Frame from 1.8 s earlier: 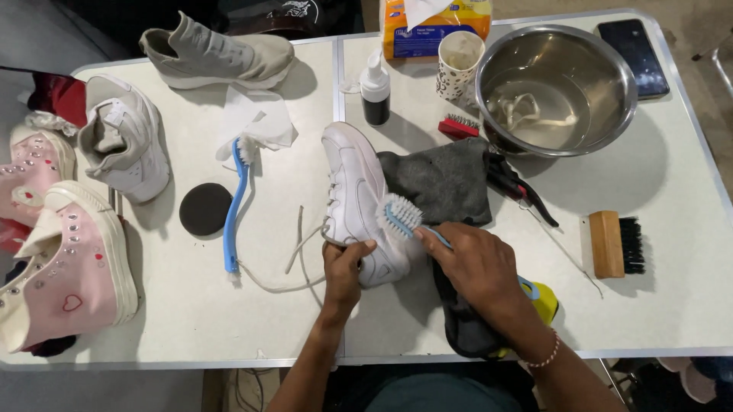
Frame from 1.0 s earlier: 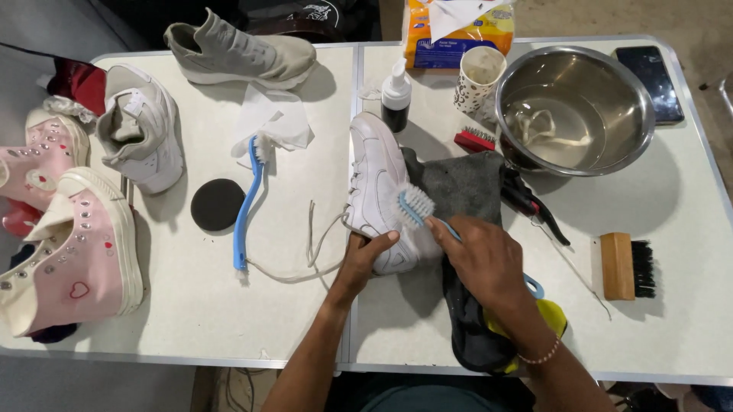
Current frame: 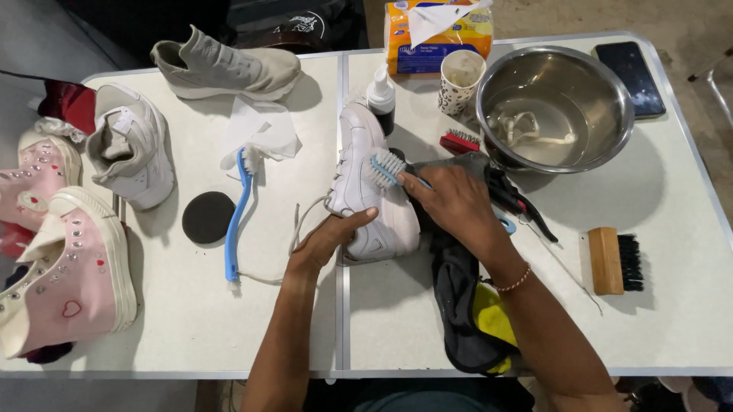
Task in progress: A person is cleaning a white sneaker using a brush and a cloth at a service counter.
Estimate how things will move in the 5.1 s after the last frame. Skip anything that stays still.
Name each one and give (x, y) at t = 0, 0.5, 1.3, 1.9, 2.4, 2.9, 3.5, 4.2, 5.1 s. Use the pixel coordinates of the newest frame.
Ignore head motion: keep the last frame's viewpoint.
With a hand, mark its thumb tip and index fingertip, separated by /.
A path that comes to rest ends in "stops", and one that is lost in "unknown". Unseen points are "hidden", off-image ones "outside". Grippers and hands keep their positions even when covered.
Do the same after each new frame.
white sneaker with loose lace: (369, 192) (368, 176) (357, 164) (355, 164) (352, 166) (353, 162) (351, 163) (353, 168) (374, 162)
light blue scrub brush with wide white bristle head: (401, 176) (407, 164) (406, 156) (414, 181) (401, 178) (393, 199) (404, 159) (398, 156) (411, 137)
left hand: (392, 205)/(362, 186) (368, 180)/(353, 172) (346, 174)/(339, 158) (341, 188)/(337, 161) (343, 187)/(339, 157) (345, 187)/(342, 160) (341, 188)/(339, 161) (346, 189)/(342, 161) (391, 189)/(367, 160)
right hand: (403, 175)/(436, 202) (415, 161)/(439, 186) (415, 157)/(445, 184) (418, 177)/(458, 193) (406, 176)/(449, 197) (398, 186)/(442, 202) (413, 155)/(448, 177) (406, 153)/(431, 180) (417, 138)/(418, 134)

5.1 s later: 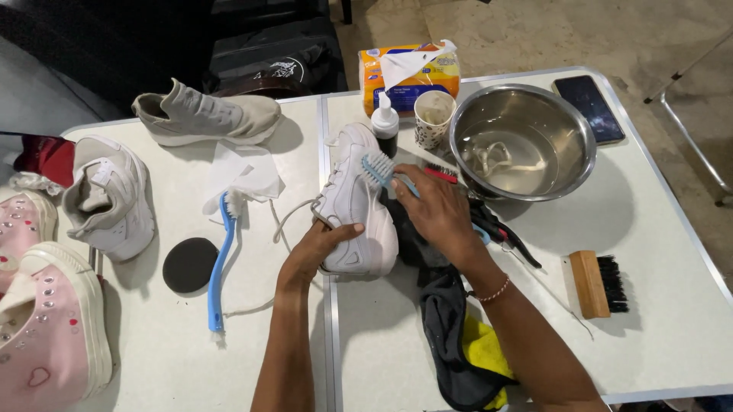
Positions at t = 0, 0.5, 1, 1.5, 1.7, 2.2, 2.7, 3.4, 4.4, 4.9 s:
white sneaker with loose lace: (355, 203) (351, 203) (351, 202) (351, 212) (350, 211) (348, 213) (339, 217) (314, 236) (318, 259) (321, 259)
light blue scrub brush with wide white bristle head: (391, 176) (381, 176) (383, 182) (389, 199) (388, 183) (387, 192) (376, 212) (353, 233) (357, 254) (355, 251)
left hand: (373, 230)/(349, 200) (369, 230)/(342, 201) (360, 239)/(336, 206) (356, 239)/(337, 206) (358, 243)/(337, 210) (357, 238)/(334, 204) (354, 249)/(332, 212) (341, 268)/(315, 233) (347, 291)/(317, 256) (351, 295)/(321, 257)
right hand: (395, 177)/(397, 172) (386, 182)/(388, 177) (387, 185)/(389, 183) (401, 205)/(399, 190) (393, 191)/(399, 179) (394, 202)/(392, 181) (385, 221)/(385, 205) (357, 234)/(363, 232) (355, 261)/(371, 257) (352, 258)/(373, 256)

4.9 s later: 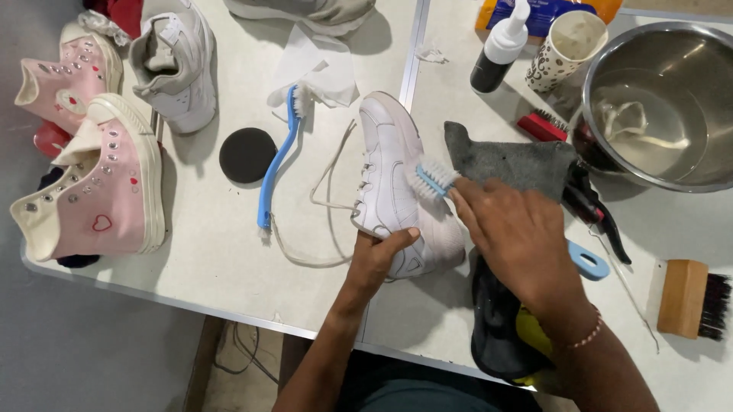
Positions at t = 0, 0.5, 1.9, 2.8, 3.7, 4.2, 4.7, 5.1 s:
white sneaker with loose lace: (396, 187) (398, 187) (378, 153) (422, 208) (418, 211) stops
light blue scrub brush with wide white bristle head: (446, 189) (441, 183) (464, 197) (478, 170) (450, 192) (416, 157) (424, 163) (431, 170)
left hand: (424, 235)/(394, 184) (422, 233)/(403, 186) (459, 213)/(478, 201) (387, 155)/(372, 115) (367, 112)/(368, 119) (365, 115)/(368, 122) (368, 106)/(370, 114) (369, 107)/(372, 116)
right hand: (442, 195)/(462, 200) (444, 196)/(456, 197) (478, 216)/(461, 186) (508, 196)/(488, 166) (460, 199)/(496, 220) (423, 162)/(451, 191) (428, 172)/(458, 195) (436, 177)/(457, 202)

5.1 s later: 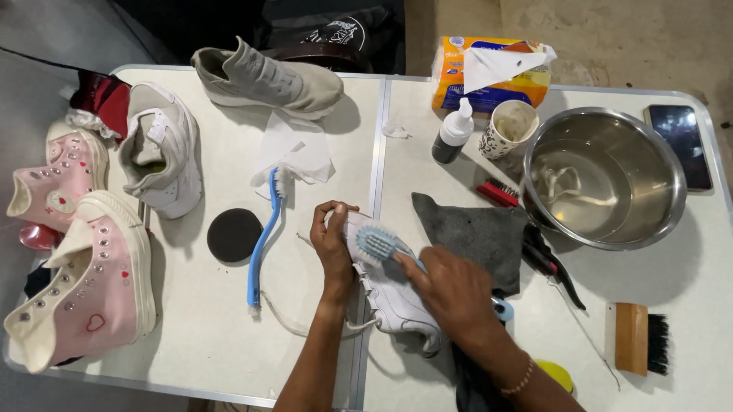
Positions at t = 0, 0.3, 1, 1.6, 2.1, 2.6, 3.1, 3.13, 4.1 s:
light blue scrub brush with wide white bristle head: (400, 253) (416, 274) (396, 247) (373, 226) (388, 236) (403, 246) (428, 255) (425, 252) (433, 265)
right hand: (404, 262)/(425, 278) (418, 283)/(445, 292) (401, 254)/(428, 273) (380, 234)/(406, 252) (397, 241)/(423, 266) (411, 251)/(433, 271) (436, 264)/(461, 284) (430, 261)/(456, 279) (438, 273)/(465, 295)

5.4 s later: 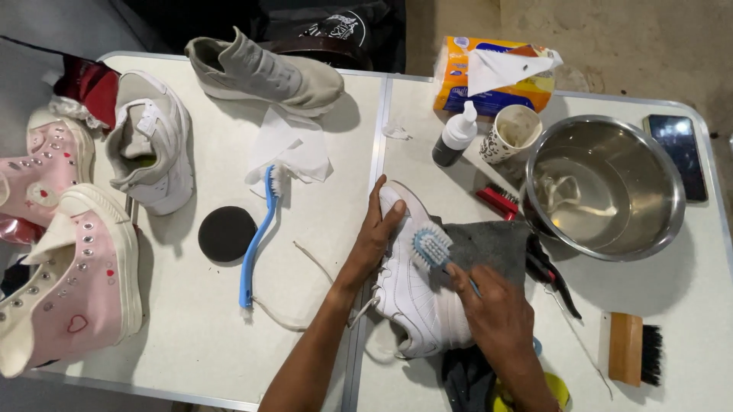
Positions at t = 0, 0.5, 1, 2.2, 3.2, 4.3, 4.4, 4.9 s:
white sneaker with loose lace: (417, 280) (418, 276) (421, 278) (424, 276) (417, 274) (421, 270) (418, 275) (422, 258)
light blue scrub brush with wide white bristle head: (446, 261) (440, 244) (443, 236) (447, 239) (435, 249) (433, 186) (436, 201) (434, 271)
left hand: (402, 201)/(385, 175) (404, 199)/(390, 176) (406, 213)/(378, 185) (395, 338)/(393, 338) (421, 303)/(405, 278) (424, 309)/(405, 274) (424, 309)/(407, 273) (420, 309)/(415, 284)
right hand: (454, 271)/(473, 295) (444, 255)/(469, 279) (446, 247)/(474, 269) (451, 251)/(478, 274) (452, 250)/(444, 254) (428, 193)/(472, 208) (430, 209)/(476, 227) (453, 274)/(455, 266)

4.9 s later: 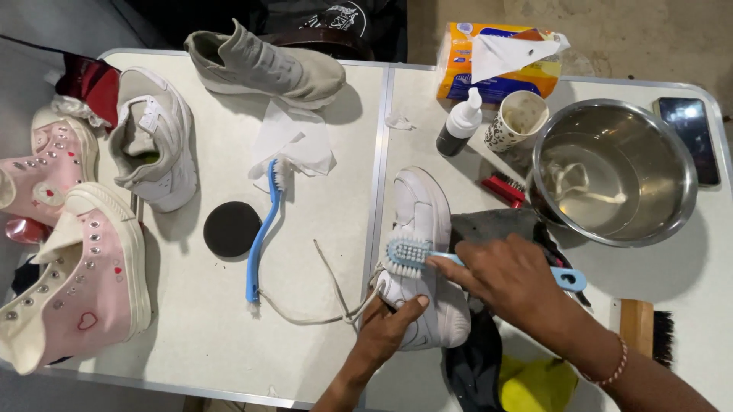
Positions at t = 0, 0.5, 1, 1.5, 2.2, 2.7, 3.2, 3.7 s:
white sneaker with loose lace: (426, 246) (407, 254) (392, 242) (396, 238) (403, 238) (412, 264) (393, 256) (398, 242)
light blue scrub brush with wide white bristle head: (439, 259) (482, 266) (536, 289) (534, 280) (532, 269) stops
black and yellow cloth: (502, 372) (502, 372) (502, 372) (502, 372) (515, 368) (462, 223) (437, 221) (453, 290)
gray cloth: (493, 229) (493, 229) (493, 229) (483, 217) (466, 225) stops
left hand: (425, 298)/(420, 273) (412, 295)/(400, 264) (397, 276)/(391, 243) (401, 276)/(397, 246) (408, 275)/(404, 242) (418, 279)/(411, 244) (381, 265)/(402, 231) (376, 264)/(388, 233)
right hand: (458, 262)/(459, 253) (481, 274)/(500, 292) (516, 296)/(537, 273) (492, 233)/(489, 227) (473, 366)/(461, 338) (439, 184)/(435, 149) (408, 239)/(407, 201) (450, 267)/(439, 263)

